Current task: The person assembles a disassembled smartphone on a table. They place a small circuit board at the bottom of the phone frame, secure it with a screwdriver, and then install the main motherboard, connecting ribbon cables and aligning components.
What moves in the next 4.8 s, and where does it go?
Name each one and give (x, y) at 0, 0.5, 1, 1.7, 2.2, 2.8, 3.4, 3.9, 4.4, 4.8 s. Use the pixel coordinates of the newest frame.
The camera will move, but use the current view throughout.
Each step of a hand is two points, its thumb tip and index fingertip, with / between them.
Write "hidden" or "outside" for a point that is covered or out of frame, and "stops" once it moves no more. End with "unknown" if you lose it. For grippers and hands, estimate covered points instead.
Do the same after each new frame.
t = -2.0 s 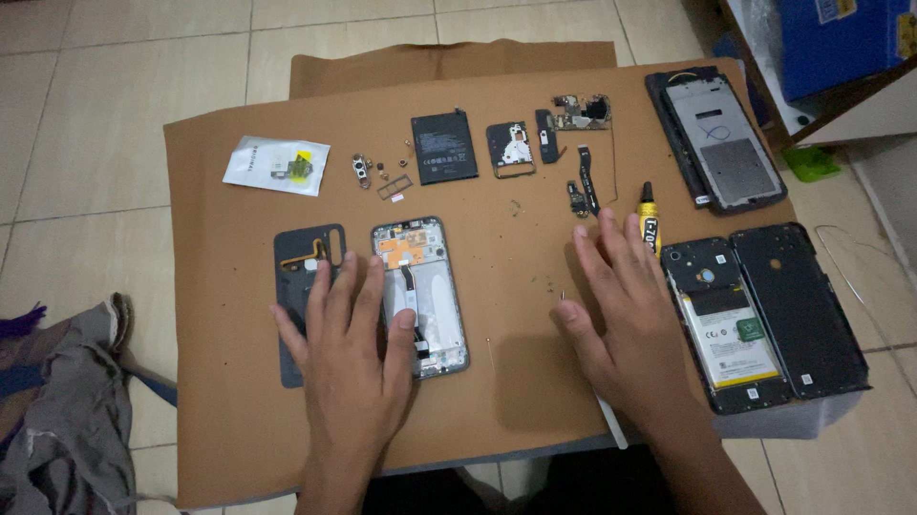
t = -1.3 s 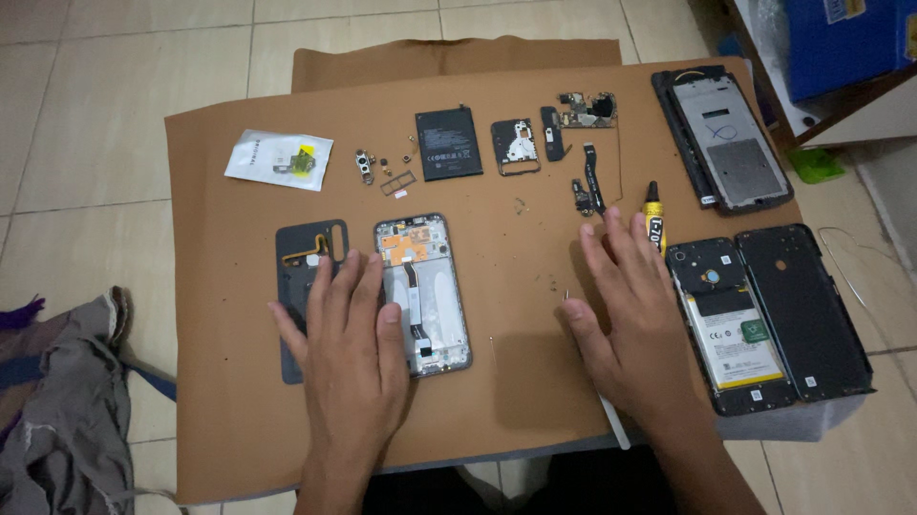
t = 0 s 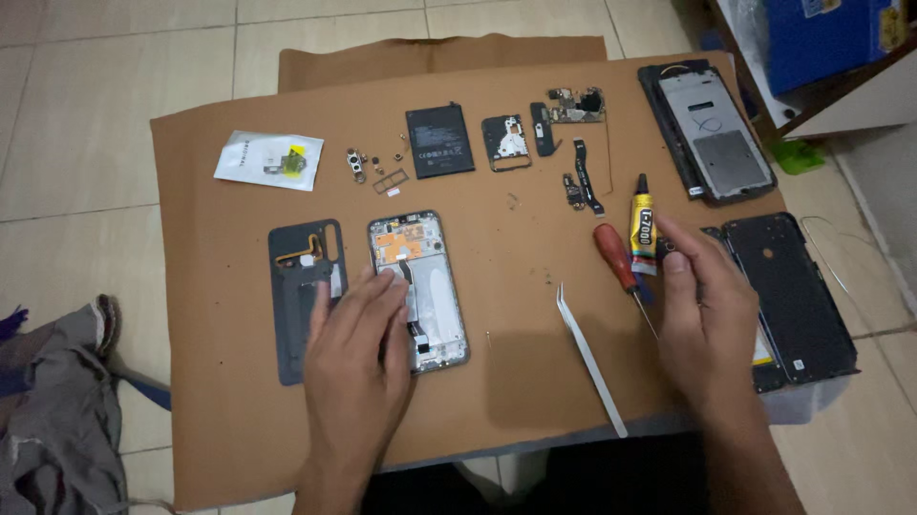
small black circuit board: (572, 192) (572, 192) (572, 192) (572, 192) (572, 192) (572, 192) (574, 204) (573, 212) (465, 305) (418, 341)
left hand: (399, 316)/(399, 288) (434, 366)/(411, 313) (442, 369)/(422, 318) (439, 376)/(421, 326) (436, 367)/(418, 317) (436, 341)/(428, 308) (421, 323)/(420, 300) (424, 322)/(421, 303) (424, 336)/(415, 307) (417, 355)/(420, 330)
right hand: (678, 256)/(663, 218) (642, 278)/(646, 259) (614, 310)/(613, 286) (499, 391)/(495, 352) (578, 308)/(577, 294) (613, 216)/(618, 200) (577, 218)/(577, 194) (576, 223)/(574, 212) (490, 308)/(500, 279) (447, 342)/(444, 317)

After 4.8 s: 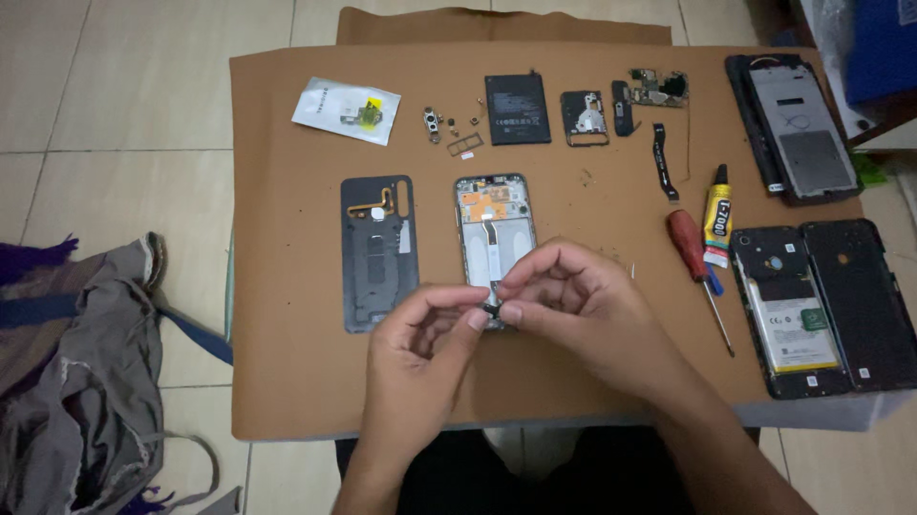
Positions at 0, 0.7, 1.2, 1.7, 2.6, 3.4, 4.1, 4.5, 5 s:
small black circuit board: (491, 303) (503, 310) (517, 316) (524, 320) (520, 313) (541, 278) (548, 278) (541, 279) (541, 271)
white parts pouch with yellow label: (345, 110) (345, 110) (345, 110) (345, 110) (345, 110) (345, 110) (345, 110) (345, 110) (363, 121)
left hand: (481, 320)/(484, 296) (470, 312)/(472, 297) (480, 312)/(483, 315) (485, 313)/(493, 319) (494, 322)/(497, 306) (431, 203)/(433, 191) (523, 287)/(522, 252) (519, 283)/(519, 259) (360, 130)/(363, 70)
right hand: (511, 309)/(508, 285) (533, 319)/(522, 294) (547, 311)/(542, 319) (558, 308)/(552, 319) (550, 328)/(548, 311) (569, 289)/(570, 274) (571, 291)/(572, 275) (561, 293)/(567, 276) (567, 283)/(569, 270)

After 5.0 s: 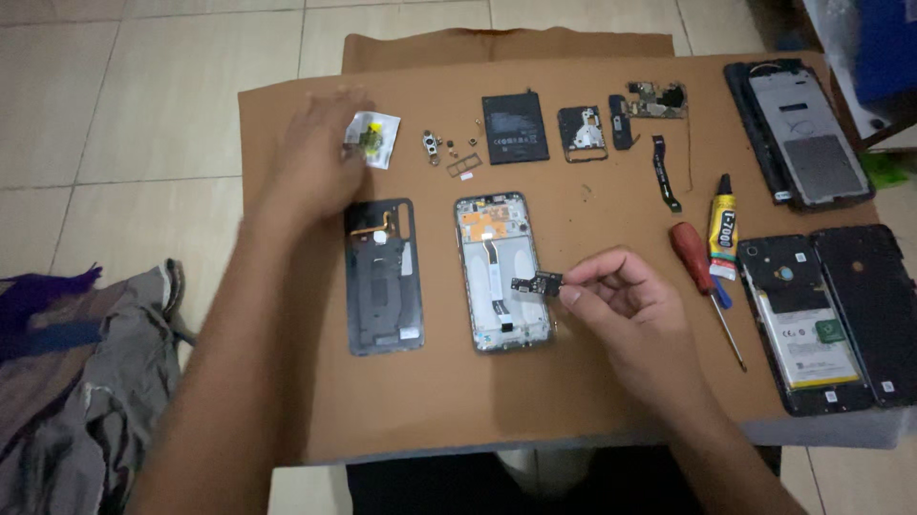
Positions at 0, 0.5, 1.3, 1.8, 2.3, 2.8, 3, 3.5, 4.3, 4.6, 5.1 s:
white parts pouch with yellow label: (358, 137) (371, 146) (505, 315) (485, 326) (485, 328) (481, 336) stops
left hand: (359, 143)/(359, 84) (375, 155)/(368, 142) (505, 323)/(510, 305) (485, 317)/(492, 299) (482, 319)/(491, 309) (482, 328)/(494, 317) (481, 329)/(493, 316) (485, 339)/(496, 325) (485, 334)/(498, 332) stops

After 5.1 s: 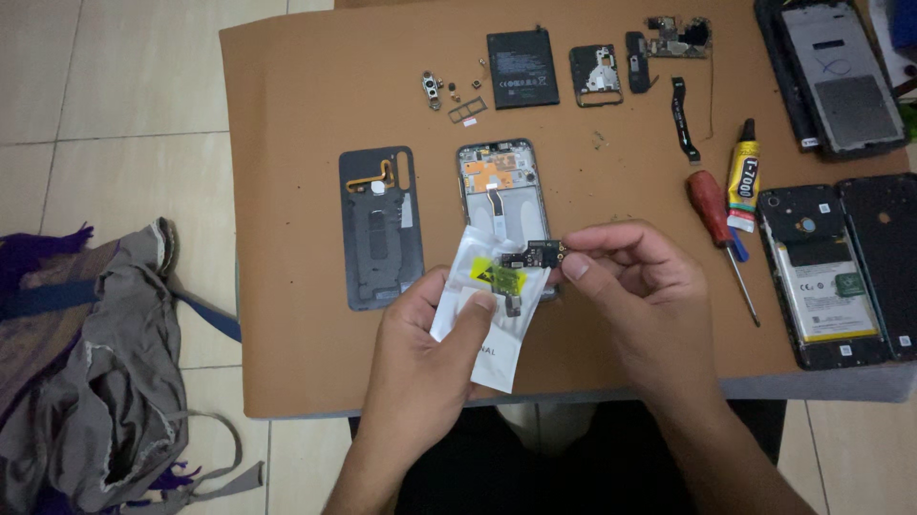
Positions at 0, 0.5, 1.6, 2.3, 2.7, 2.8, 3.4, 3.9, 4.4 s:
small black circuit board: (534, 255) (536, 256) (535, 257) (535, 256) (537, 254) (537, 254) (538, 261) (549, 260) (529, 283)
white parts pouch with yellow label: (489, 306) (489, 309) (488, 309) (363, 209) (321, 125) (328, 125) (430, 228) (386, 219) (347, 259)
left hand: (485, 295)/(502, 291) (487, 297)/(501, 289) (487, 299)/(501, 292) (359, 206)/(355, 188) (314, 137)/(285, 106) (317, 141)/(288, 105) (397, 223)/(416, 181) (352, 230)/(353, 186) (374, 276)/(359, 246)
right hand: (574, 262)/(575, 240) (575, 263)/(572, 242) (573, 263)/(571, 244) (576, 261)/(573, 244) (578, 261)/(577, 243) (578, 261)/(577, 245) (577, 264)/(575, 246) (587, 264)/(584, 246) (556, 284)/(546, 265)

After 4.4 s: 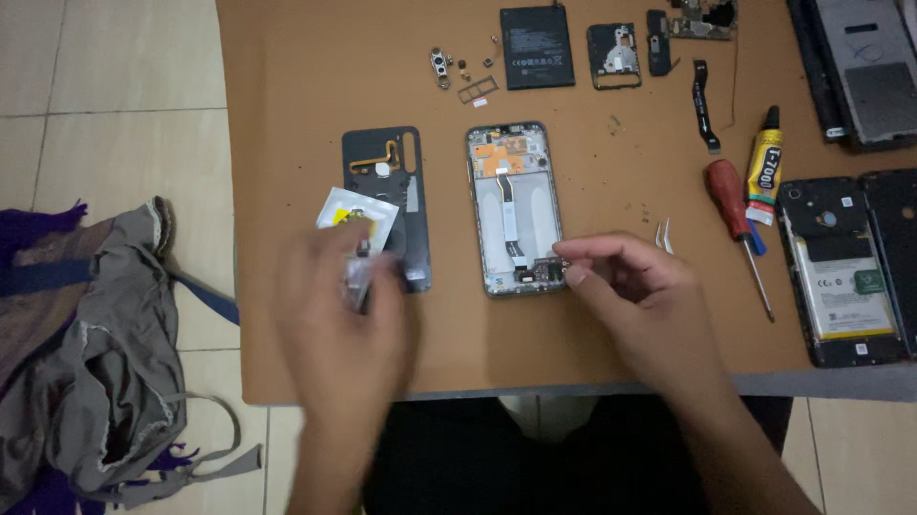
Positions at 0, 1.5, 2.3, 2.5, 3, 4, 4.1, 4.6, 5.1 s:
left hand: (380, 261)/(365, 230) (520, 297)/(526, 272) (516, 301)/(527, 274) (516, 301)/(527, 277) (513, 308)/(530, 279) (506, 316)/(530, 273) (508, 314)/(530, 271) (507, 312)/(533, 267) (516, 317)/(548, 261)
right hand: (570, 272)/(561, 252) (570, 276)/(557, 251) (565, 277)/(556, 265) (568, 279)/(555, 267) (573, 293)/(554, 268) (566, 304)/(556, 273) (564, 303)/(554, 272) (562, 301)/(557, 273) (566, 299)/(553, 251)

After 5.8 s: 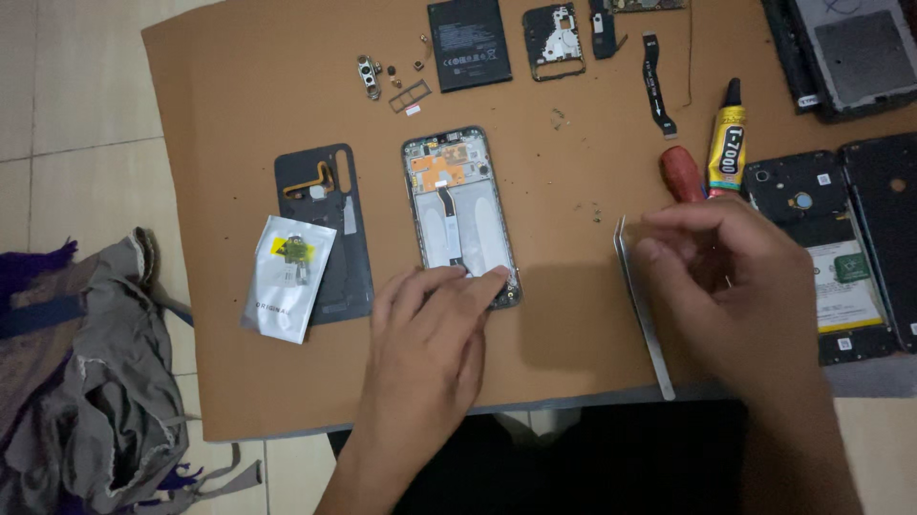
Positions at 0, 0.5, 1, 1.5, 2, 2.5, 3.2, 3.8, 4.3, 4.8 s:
small black circuit board: (503, 293) (503, 294) (482, 299) (479, 305) (494, 307) (501, 317) (488, 310) (478, 303) stops
left hand: (477, 326)/(499, 273) (486, 324)/(494, 270) (468, 327)/(461, 280) (465, 326)/(464, 284) (468, 342)/(470, 324) (479, 361)/(468, 356) (461, 330)/(441, 296) (445, 313)/(438, 285) (462, 330)/(455, 300) (459, 331)/(454, 301)
right hand: (647, 246)/(656, 220) (616, 261)/(616, 238) (507, 316)/(498, 276) (508, 307)/(502, 291) (526, 318)/(511, 299) (540, 325)/(544, 303) (526, 324)/(514, 304) (516, 298)/(505, 286) (509, 291)/(498, 286) (506, 293)/(498, 283)

